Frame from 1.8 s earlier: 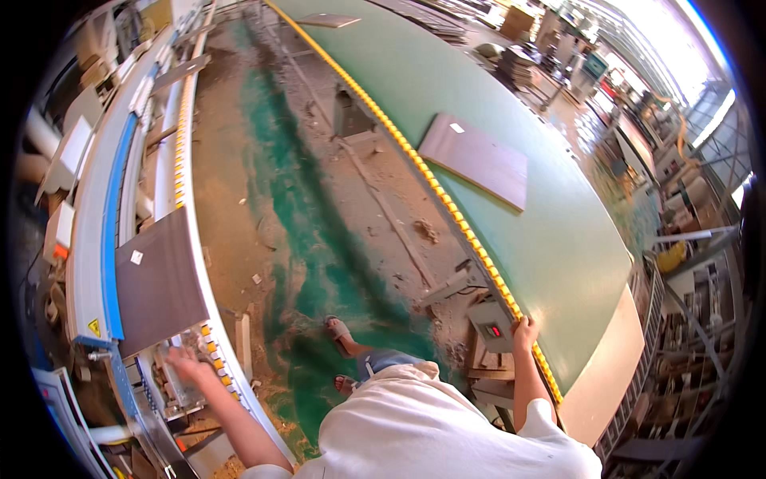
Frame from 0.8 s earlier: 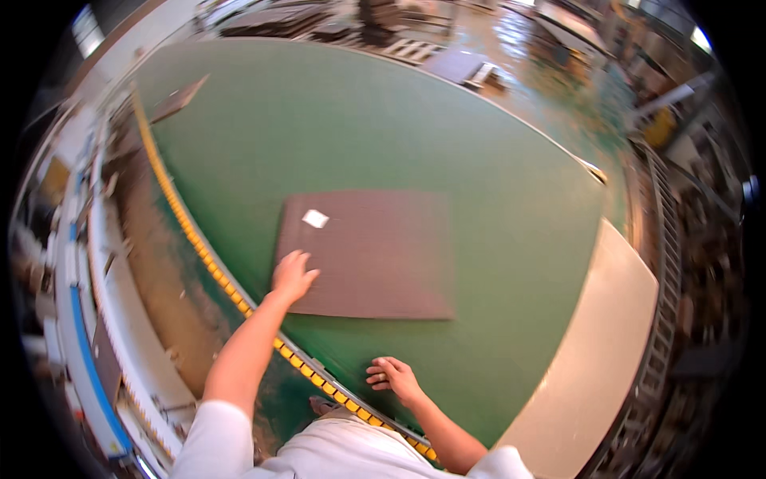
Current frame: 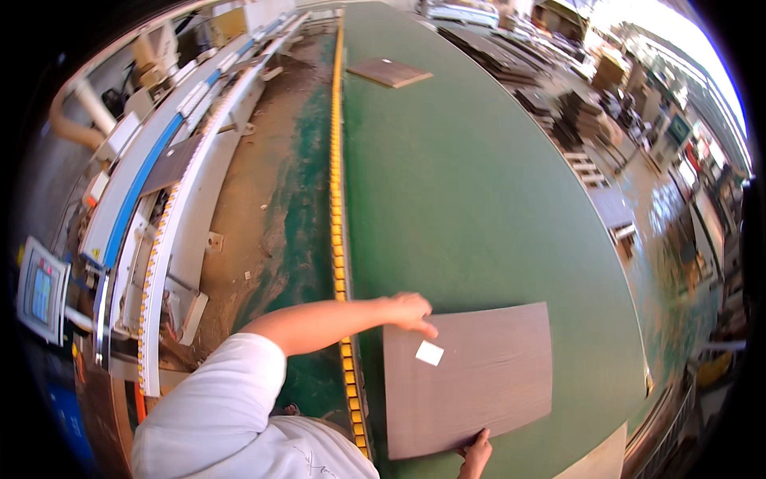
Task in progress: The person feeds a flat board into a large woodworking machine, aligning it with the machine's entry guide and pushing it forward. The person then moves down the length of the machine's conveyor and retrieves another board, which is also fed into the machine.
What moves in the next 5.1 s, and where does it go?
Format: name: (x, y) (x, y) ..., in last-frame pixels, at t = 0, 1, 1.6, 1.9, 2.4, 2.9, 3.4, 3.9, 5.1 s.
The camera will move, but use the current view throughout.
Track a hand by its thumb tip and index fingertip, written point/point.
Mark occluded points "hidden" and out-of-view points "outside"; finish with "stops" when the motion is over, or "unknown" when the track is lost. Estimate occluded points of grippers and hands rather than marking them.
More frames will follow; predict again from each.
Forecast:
brown board with white label: (468, 378) (167, 340) (156, 334) (154, 315) (175, 277) (179, 140) stops
brown board with white label: (389, 73) (389, 73) (389, 73) (389, 73) (389, 73) (389, 73) (389, 73) (454, 295) (444, 355)
left hand: (433, 337)/(417, 319) (133, 380)/(143, 379) (124, 363)/(133, 365) (125, 344)/(134, 344) (136, 301)/(145, 307) (124, 286)/(132, 286) (253, 329)/(257, 326) (412, 314)/(415, 296) (406, 338)/(387, 326)
right hand: (486, 430)/(471, 434) (138, 297)/(153, 296) (135, 281)/(150, 285) (138, 261)/(152, 265) (157, 219)/(162, 216) (327, 348)/(330, 350) (373, 376)/(374, 374) (416, 409)/(409, 407) (497, 422)/(482, 423)

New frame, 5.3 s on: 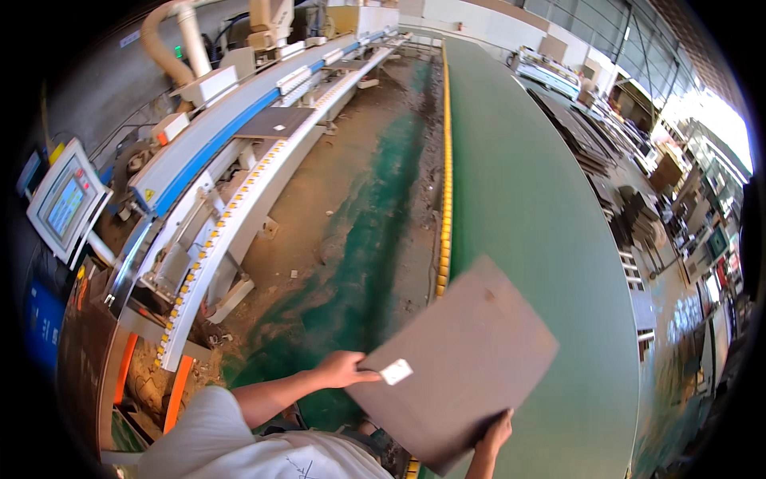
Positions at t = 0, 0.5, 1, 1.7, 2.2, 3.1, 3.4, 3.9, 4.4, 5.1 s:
brown board with white label: (455, 365) (178, 315) (140, 305) (148, 247) (159, 220) (198, 208) (198, 208) (198, 208) (198, 208) hidden
left hand: (376, 379)/(357, 370) (150, 334)/(162, 333) (136, 342)/(143, 342) (147, 310)/(155, 312) (156, 277)/(165, 284) (260, 385)/(262, 385) (229, 401)/(225, 416) outside outside outside
right hand: (514, 408)/(500, 406) (228, 267)/(245, 275) (175, 256)/(191, 263) (192, 224)/(207, 235) (216, 199)/(223, 196) outside outside outside unknown

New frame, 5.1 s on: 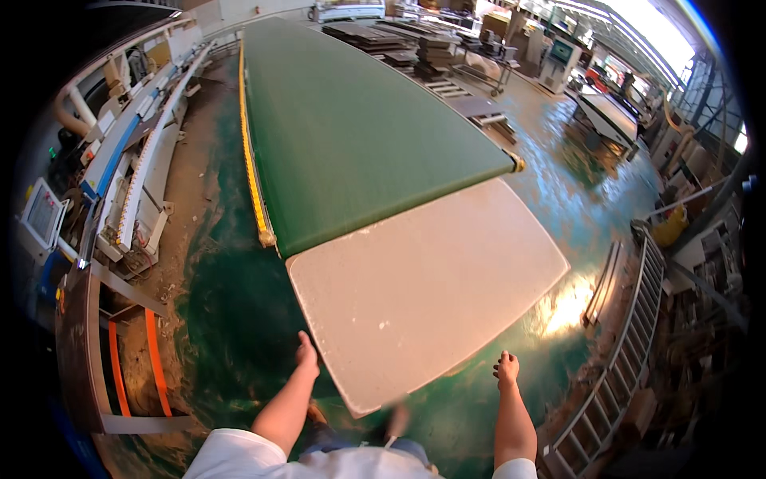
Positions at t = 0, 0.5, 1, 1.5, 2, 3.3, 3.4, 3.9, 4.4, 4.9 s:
small beige-topped table: (421, 285) (433, 284) (433, 275) (427, 280) (416, 278) (410, 281) (408, 283) (345, 287) (307, 297) (307, 297)
left hand: (302, 332)/(310, 344) (319, 327)/(317, 345) (323, 326)/(321, 342) (322, 327)/(322, 344) (323, 325)/(324, 342) (325, 326)/(325, 342) (327, 326)/(326, 342) (341, 329)/(337, 338) (292, 371)/(294, 371) (290, 333)/(293, 328)
right hand: (503, 350)/(502, 353) (517, 317)/(517, 331) (520, 313)/(520, 327) (520, 313)/(520, 329) (523, 311)/(523, 327) (521, 311)/(520, 326) (522, 311)/(520, 325) (361, 303)/(370, 288) (311, 289)/(329, 266) (292, 255)/(307, 225)

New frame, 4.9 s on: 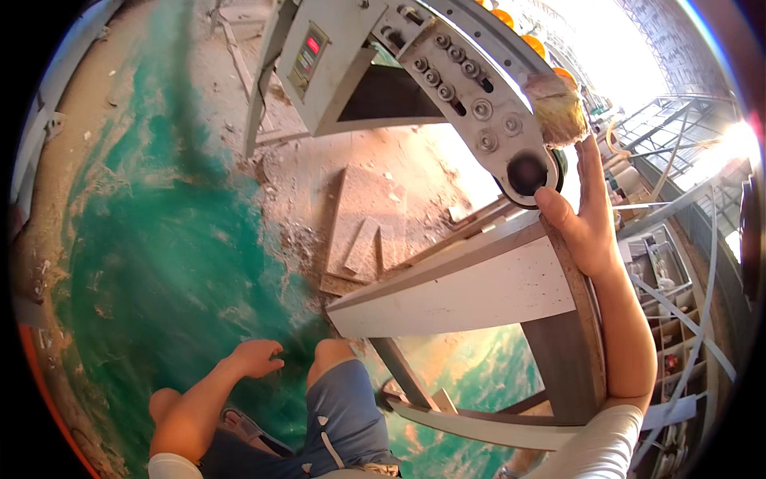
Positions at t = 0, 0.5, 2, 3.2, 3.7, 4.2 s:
left hand: (282, 364)/(279, 349) (293, 349)/(289, 333) (280, 346)/(276, 331) (279, 348)/(276, 333) (284, 353)/(280, 338) (289, 356)/(285, 341)
right hand: (542, 195)/(580, 123) (537, 197)/(583, 122) (538, 197)/(582, 127) (534, 194)/(569, 128) (537, 191)/(571, 125) (550, 235)/(535, 106)

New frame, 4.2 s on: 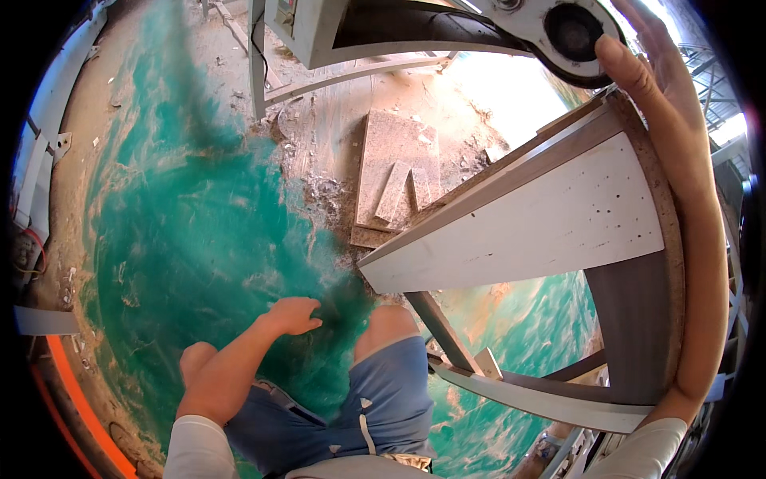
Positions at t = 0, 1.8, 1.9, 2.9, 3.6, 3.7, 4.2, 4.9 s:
left hand: (319, 323)/(316, 306) (347, 334)/(347, 317) (346, 333)/(346, 317) (341, 327)/(340, 311) (303, 423)/(299, 414) (275, 449)/(273, 440) outside outside
right hand: (673, 34)/outside (614, 62)/(646, 7) (614, 61)/(644, 7) (609, 67)/(632, 5) (590, 98)/(622, 24) (587, 93)/(614, 25) (573, 74)/(578, 17) (573, 65)/(572, 10)

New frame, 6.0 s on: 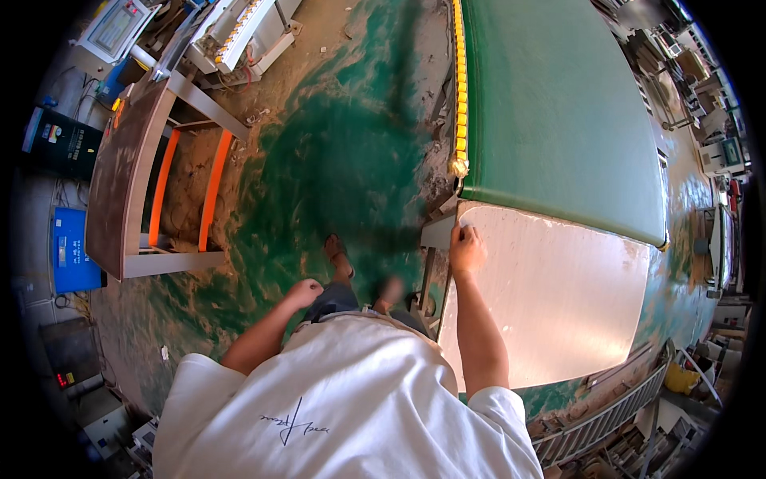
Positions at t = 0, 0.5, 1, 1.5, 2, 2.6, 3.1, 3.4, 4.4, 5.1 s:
left hand: (322, 289)/(320, 288) (324, 292)/(322, 291) (329, 307)/(326, 308) (325, 304)/(322, 305) (330, 299)/(327, 300) (329, 292)/(325, 292) stops
right hand: (460, 224)/(463, 235) (460, 223)/(463, 235) (460, 217)/(466, 233) (469, 198)/(475, 221) stops

